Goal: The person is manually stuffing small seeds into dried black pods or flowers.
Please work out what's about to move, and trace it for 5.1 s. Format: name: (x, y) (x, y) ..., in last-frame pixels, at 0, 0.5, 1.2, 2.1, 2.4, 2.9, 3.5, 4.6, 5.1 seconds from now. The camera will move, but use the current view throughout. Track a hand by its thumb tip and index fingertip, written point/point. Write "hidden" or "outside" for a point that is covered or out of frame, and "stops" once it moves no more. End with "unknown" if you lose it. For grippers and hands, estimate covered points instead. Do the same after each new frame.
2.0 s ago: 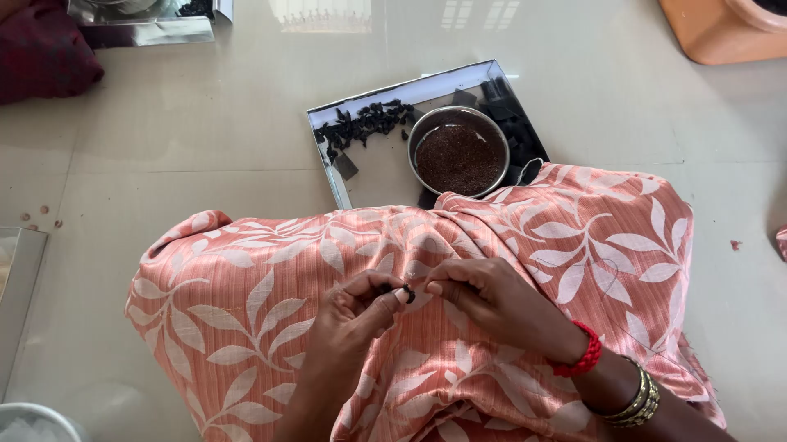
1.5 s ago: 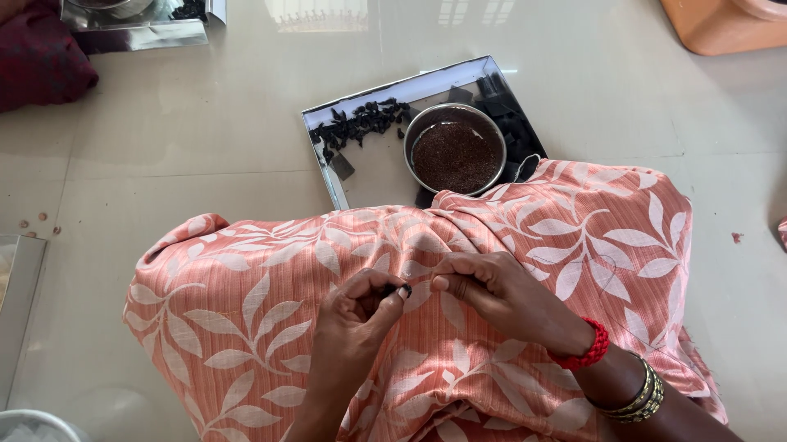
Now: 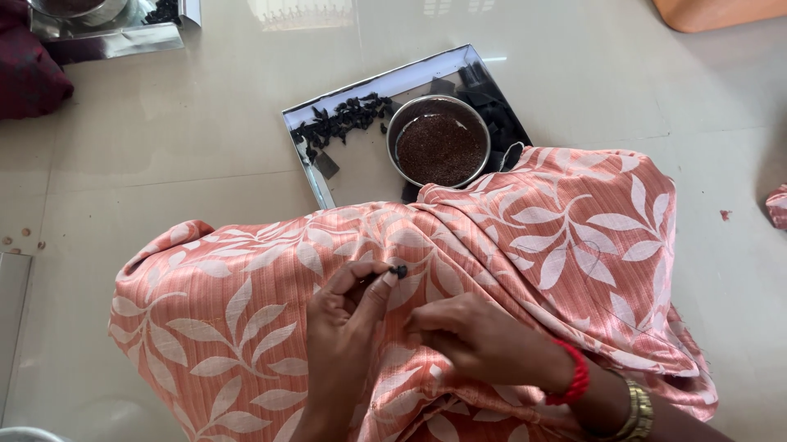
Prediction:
small cluster of black pods: (397, 271) (410, 296) (421, 305) (408, 292) (410, 286) (400, 300) (416, 307) (394, 299) (401, 306)
thin dark thread: (421, 275) (426, 269) (428, 281) hidden hidden (462, 263) hidden (425, 272) (476, 264)
left hand: (388, 278)/(393, 270) (405, 295)/(414, 292) (414, 304)/(419, 306) (399, 288)/(407, 279) (391, 289)/(407, 275) (386, 302)/(394, 292) (407, 307)/(421, 304) (381, 299)/(391, 288) (391, 306)/(401, 299)
right hand: (417, 345)/(413, 341) (449, 258)/(444, 256) (440, 273)/(431, 261) (419, 298)/(391, 264) (427, 322)/(390, 303) (551, 234)/(521, 238) (449, 332)/(427, 302) (483, 280)/(448, 275) (589, 222)/(562, 230)

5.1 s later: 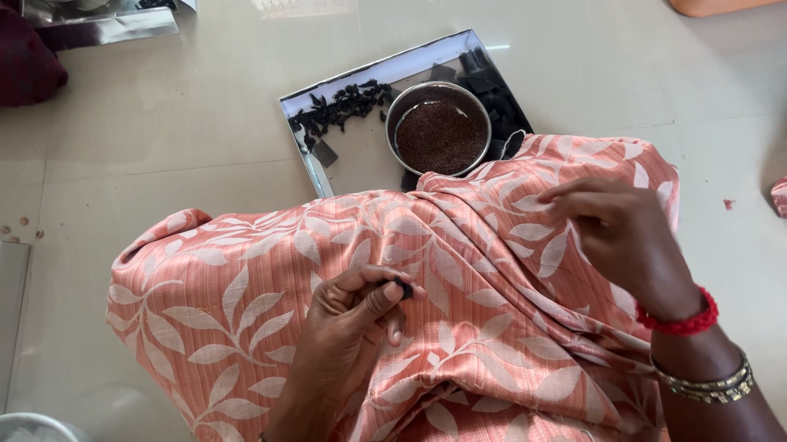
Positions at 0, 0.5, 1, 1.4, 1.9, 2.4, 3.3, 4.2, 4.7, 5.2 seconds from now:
small cluster of black pods: (401, 289) (392, 289) (438, 311) (452, 334) (415, 333) (373, 266) (434, 306) (426, 276) (427, 267) (430, 296)
thin dark thread: (477, 248) hidden hidden hidden hidden hidden (445, 267) hidden hidden (455, 275)
left hand: (390, 288)/(401, 282) (384, 289)/(399, 284) (432, 313)/(445, 314) (448, 337)/(459, 339) (401, 332)/(419, 332) (358, 265)/(373, 259) (426, 309)/(434, 309) (423, 273)/(430, 261) (410, 277)/(431, 253) (419, 295)/(431, 285)
right hand: (594, 206)/(566, 214) (451, 340)/(429, 334) (485, 254)/(483, 206) (511, 227)/(498, 193) (494, 264)/(487, 214) (512, 324)/(467, 240) (483, 239)/(465, 189) (437, 293)/(412, 235) (448, 295)/(418, 273) (508, 263)/(482, 255)

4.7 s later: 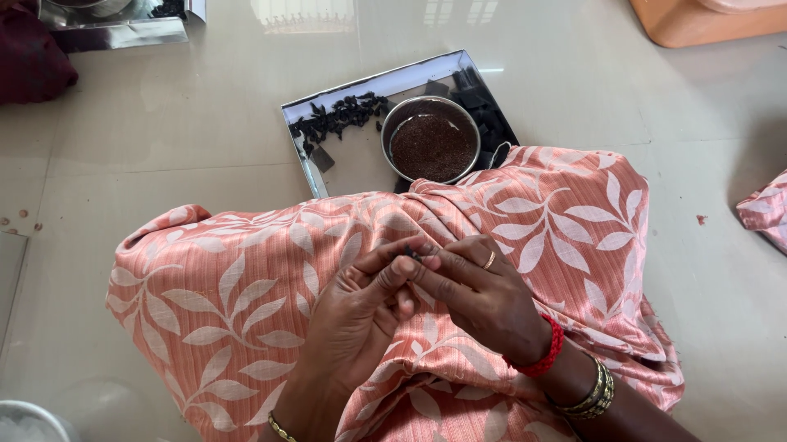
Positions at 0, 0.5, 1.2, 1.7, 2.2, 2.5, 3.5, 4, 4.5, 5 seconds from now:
small cluster of black pods: (412, 257) (414, 283) (408, 290) (410, 297) (411, 298) (405, 299) (403, 291) (402, 290) stops
thin dark thread: hidden (438, 264) (507, 244) (527, 248) hidden hidden (417, 280) (417, 284) (419, 295) (417, 281)
left hand: (396, 265)/(417, 245) (404, 281)/(415, 273) (397, 288)/(409, 284) (400, 292)/(412, 288) (402, 293)/(414, 289) (397, 293)/(409, 291) (392, 287)/(408, 278) (396, 296)/(407, 286) (397, 294)/(400, 284) (387, 295)/(407, 272)
right hand: (432, 285)/(404, 261) (487, 254)/(462, 243) (633, 199)/(605, 197) (680, 200)/(650, 207) (469, 291)/(436, 251) (436, 309)/(421, 293) (435, 283)/(426, 279) (435, 285)/(428, 283) (441, 296)/(430, 291) (434, 284)/(431, 287)

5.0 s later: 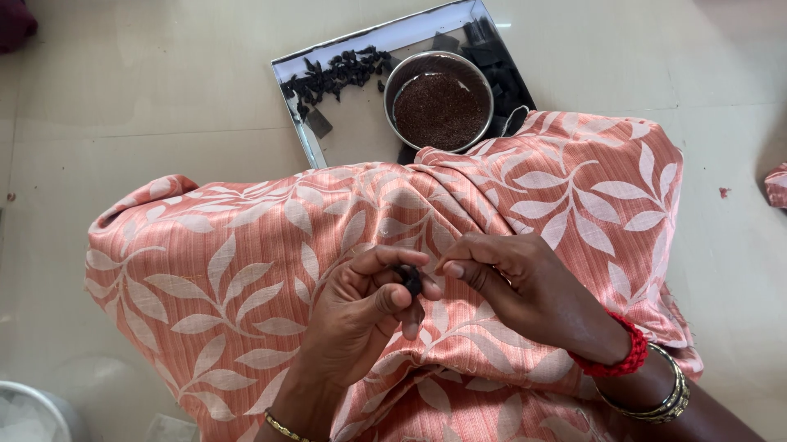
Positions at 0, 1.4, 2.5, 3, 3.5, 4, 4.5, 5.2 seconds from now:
small cluster of black pods: (409, 279) (413, 280) (372, 268) (355, 226) (347, 227) (351, 220) (363, 238) (395, 247)
single black pod: hidden hidden hidden hidden hidden (394, 208) (403, 222) (412, 241)
thin dark thread: (430, 270) (437, 266) (469, 263) hidden hidden hidden hidden hidden
left hand: (398, 287)/(419, 260) (384, 273)/(421, 260) (404, 265)/(412, 260) (383, 218)/(386, 223) (374, 216)/(382, 218) (374, 208)/(385, 208) (391, 230)/(401, 222) (406, 248)/(410, 245)
right hand: (449, 273)/(445, 276) (461, 260)/(458, 263) (552, 273)/(534, 255) (382, 106)/(368, 106) (345, 100)/(333, 103) (411, 212)/(401, 205) (416, 235)/(414, 228) (441, 246)/(432, 210)

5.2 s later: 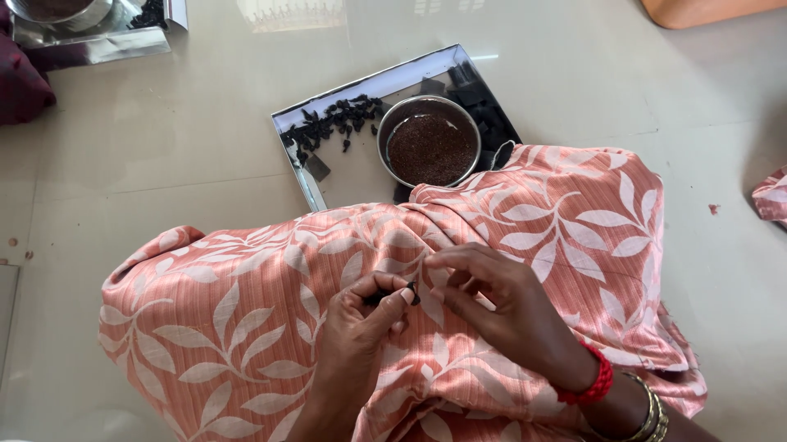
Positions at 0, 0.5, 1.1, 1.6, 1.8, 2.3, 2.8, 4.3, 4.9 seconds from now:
small cluster of black pods: (396, 296) (410, 302) (404, 305) (451, 315) (435, 304) (431, 287) (434, 307) (441, 300) (436, 306)
left hand: (406, 297)/(410, 293) (418, 306)/(420, 304) (416, 308)/(418, 304) (437, 317)/(442, 306) (429, 306)/(430, 295) (425, 296)/(428, 286) (425, 304)/(427, 301) (434, 302)/(437, 301) (413, 296)/(421, 283)
right hand: (439, 294)/(429, 261) (458, 310)/(442, 301) (464, 301)/(454, 297) (446, 312)/(435, 297) (463, 280)/(452, 272) (444, 354)/(436, 353) (464, 278)/(453, 273) (491, 330)/(480, 339) (445, 308)/(409, 272)

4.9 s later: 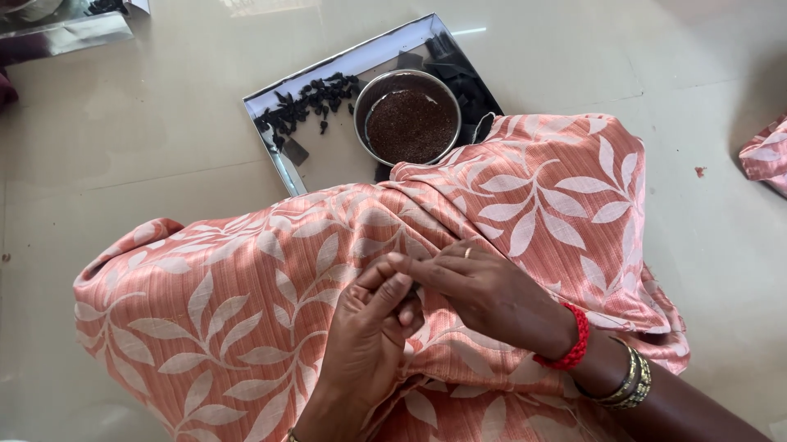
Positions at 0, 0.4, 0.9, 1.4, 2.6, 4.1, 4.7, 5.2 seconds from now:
small cluster of black pods: (423, 287) (420, 291) (422, 295) (411, 284) (404, 294) (394, 274) (409, 297) (384, 283)
thin dark thread: hidden hidden hidden hidden (434, 267) hidden (431, 269) (471, 274)
left hand: (399, 277)/(408, 265) (406, 287)/(417, 278) (412, 292)/(424, 288) (406, 291)/(408, 288) (389, 290)/(403, 279) (378, 282)/(390, 268) (392, 297)/(405, 289) (400, 286)/(402, 276)
right hand: (434, 289)/(393, 253) (481, 288)/(448, 271) (536, 232)/(503, 218) (477, 274)/(456, 224) (479, 254)/(458, 244) (416, 305)/(370, 276) (473, 254)/(450, 248) (557, 258)/(544, 252)

